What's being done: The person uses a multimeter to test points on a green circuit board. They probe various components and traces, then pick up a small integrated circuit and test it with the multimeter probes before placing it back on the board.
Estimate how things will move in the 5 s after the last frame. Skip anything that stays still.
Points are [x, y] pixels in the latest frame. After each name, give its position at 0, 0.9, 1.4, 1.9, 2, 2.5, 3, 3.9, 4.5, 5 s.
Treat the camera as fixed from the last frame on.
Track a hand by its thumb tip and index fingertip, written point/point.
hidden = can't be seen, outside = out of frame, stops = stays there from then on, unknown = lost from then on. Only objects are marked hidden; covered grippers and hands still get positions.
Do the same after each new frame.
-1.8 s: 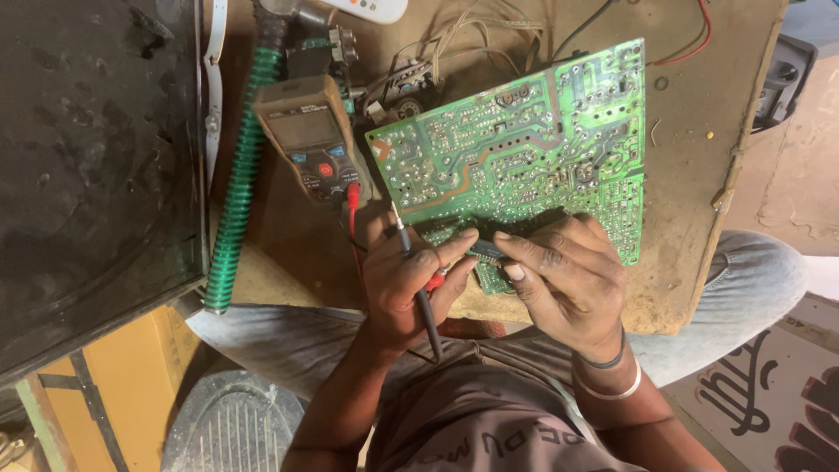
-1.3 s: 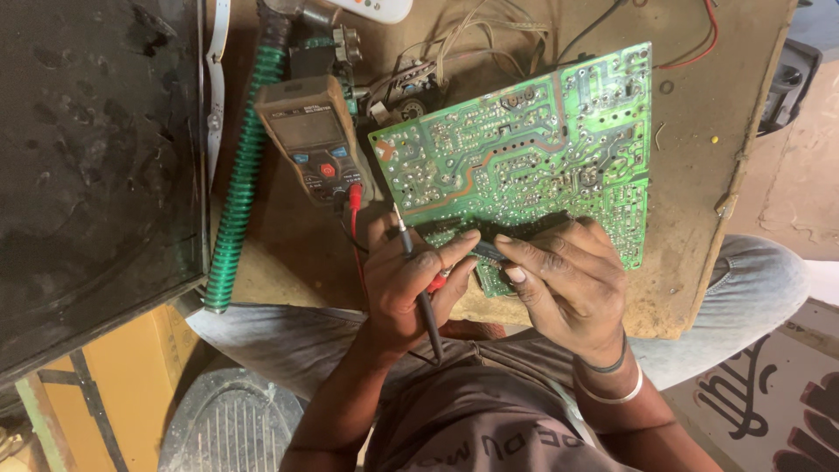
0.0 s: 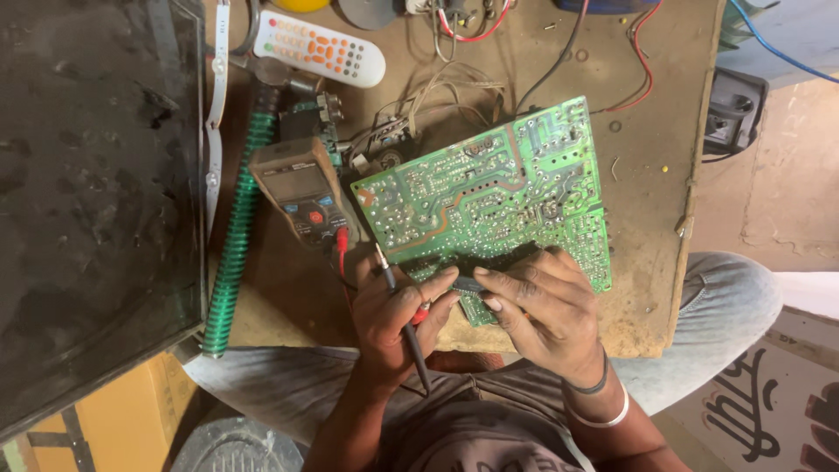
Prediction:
small black integrated circuit chip: [467, 283] [541, 241] [538, 242] [526, 243] [519, 250] [558, 235] [546, 224] [548, 232] [499, 257] [491, 253]
red and black multimeter probes: [404, 319] [401, 316] [385, 331] [379, 331] [380, 330] stops
green circuit board: [490, 212] [490, 212] [505, 201] [500, 203] [502, 203] [511, 198] [508, 195] [506, 206] stops
left hand: [461, 294]/[451, 270] [446, 294]/[447, 279] [431, 311]/[434, 297] [421, 307]/[423, 298] [422, 307]/[424, 298] [424, 308]/[426, 298] [418, 302]/[420, 293] [416, 302]/[423, 288] [416, 300]/[426, 287] [417, 295]/[424, 282]
right hand: [484, 297]/[482, 269] [538, 257]/[568, 243] [520, 260]/[558, 238] [518, 259]/[549, 246] [519, 260]/[544, 257] [548, 245]/[576, 244] [534, 246]/[562, 237] [536, 247]/[564, 243] [495, 278]/[515, 274] [487, 262]/[507, 264]

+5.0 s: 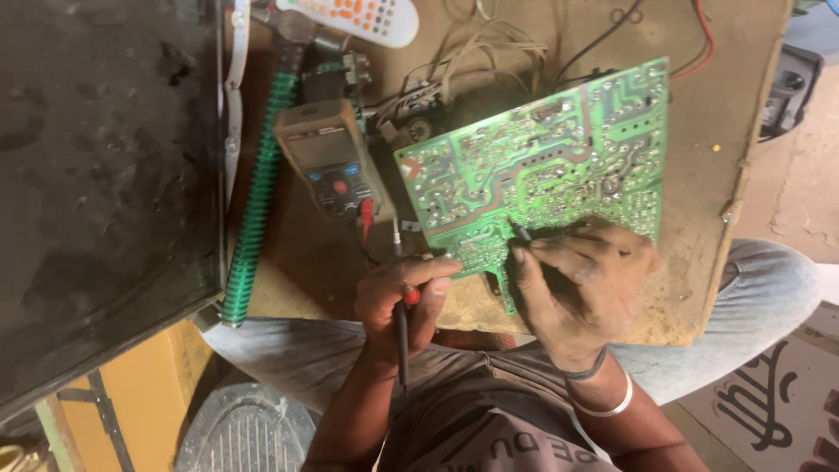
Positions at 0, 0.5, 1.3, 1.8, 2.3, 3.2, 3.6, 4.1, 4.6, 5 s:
small black integrated circuit chip: [522, 235] [642, 207] [631, 224] [628, 226] [619, 224] [784, 233] [661, 228] [636, 198] [624, 190] [628, 197]
green circuit board: [541, 184] [533, 187] [534, 190] [530, 190] [526, 189] [528, 189] [524, 187] [519, 186] stops
left hand: [441, 277]/[448, 263] [442, 270]/[449, 258] [447, 274]/[452, 261] [444, 271]/[451, 259] [445, 271]/[451, 260] [440, 268]/[444, 250] [431, 268]/[433, 250] [434, 273]/[434, 259] stops
right hand: [517, 244]/[539, 247] [617, 225]/[645, 228] [625, 236]/[647, 243] [621, 236]/[651, 235] [618, 236]/[645, 232] [815, 252]/outside [650, 236]/[675, 226] [631, 212]/[658, 202] [619, 208]/[648, 183] [623, 211]/[648, 197]

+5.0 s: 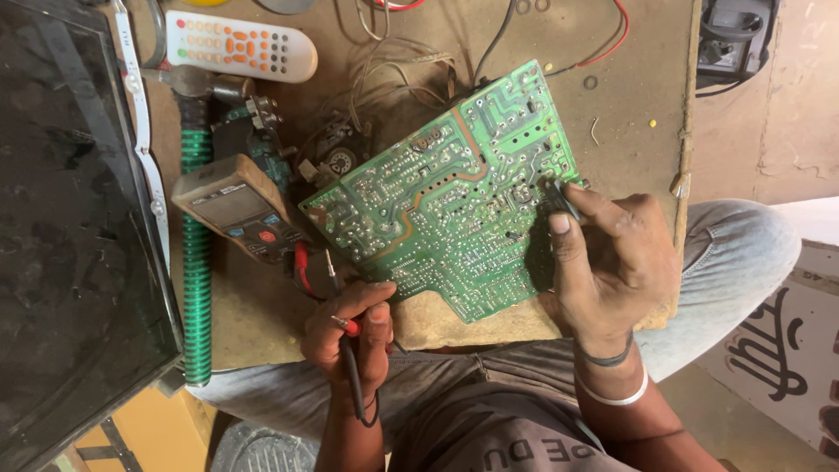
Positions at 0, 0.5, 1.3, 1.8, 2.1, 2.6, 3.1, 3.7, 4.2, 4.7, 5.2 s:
small black integrated circuit chip: [561, 199] [562, 200] [561, 196] [562, 198] [562, 198] [551, 206] [546, 209] [542, 209] [551, 207] [540, 206] [544, 205]
right hand: [559, 213]/[580, 197] [561, 215]/[580, 196] [558, 213]/[577, 200] [562, 212]/[581, 198] [562, 214]/[583, 196] [552, 219]/[572, 201] [551, 220]/[569, 203] [549, 218]/[567, 200] [549, 219]/[568, 202] [548, 214]/[563, 198] [544, 217]/[560, 198]

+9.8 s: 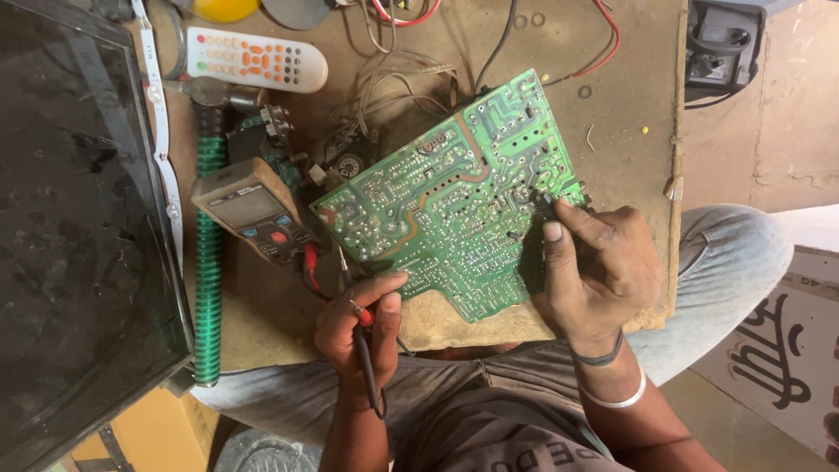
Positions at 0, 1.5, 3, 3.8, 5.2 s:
small black integrated circuit chip: [548, 211] [443, 293] [562, 213] [544, 214] [542, 212]
right hand: [552, 220]/[567, 205] [470, 293]/[470, 293] [568, 223]/[583, 211] [549, 224]/[562, 209] [546, 222]/[563, 206]

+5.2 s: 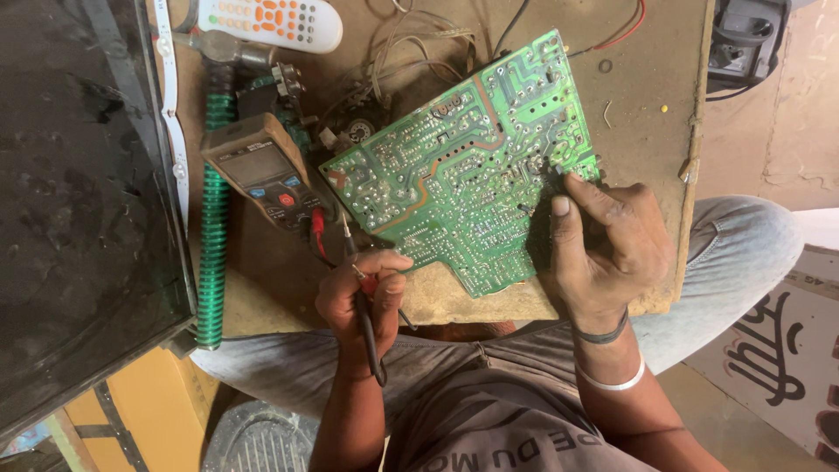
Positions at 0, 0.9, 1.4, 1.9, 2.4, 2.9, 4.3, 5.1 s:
small black integrated circuit chip: [556, 185] [557, 188] [561, 189] [559, 189] [560, 188] [562, 188] [575, 220] [552, 220]
red and black multimeter probes: [363, 296] [362, 294] [360, 294] [360, 293] [359, 294] [363, 288] [365, 314] [364, 316]
green circuit board: [469, 169] [469, 165] [467, 167] [467, 164] [468, 166] [469, 166] [470, 249] [459, 193]
left hand: [396, 275]/[400, 259] [396, 272]/[399, 259] [395, 273]/[398, 258] [396, 274]/[398, 259] [397, 274]/[398, 259] [397, 257]/[399, 246] [398, 293]/[395, 276] [398, 290]/[397, 273]
right hand: [560, 196]/[578, 179] [564, 195]/[577, 184] [565, 197]/[579, 184] [563, 197]/[579, 184] [563, 199]/[580, 184] [569, 199]/[584, 190] [584, 231]/[598, 217] [558, 235]/[572, 217]

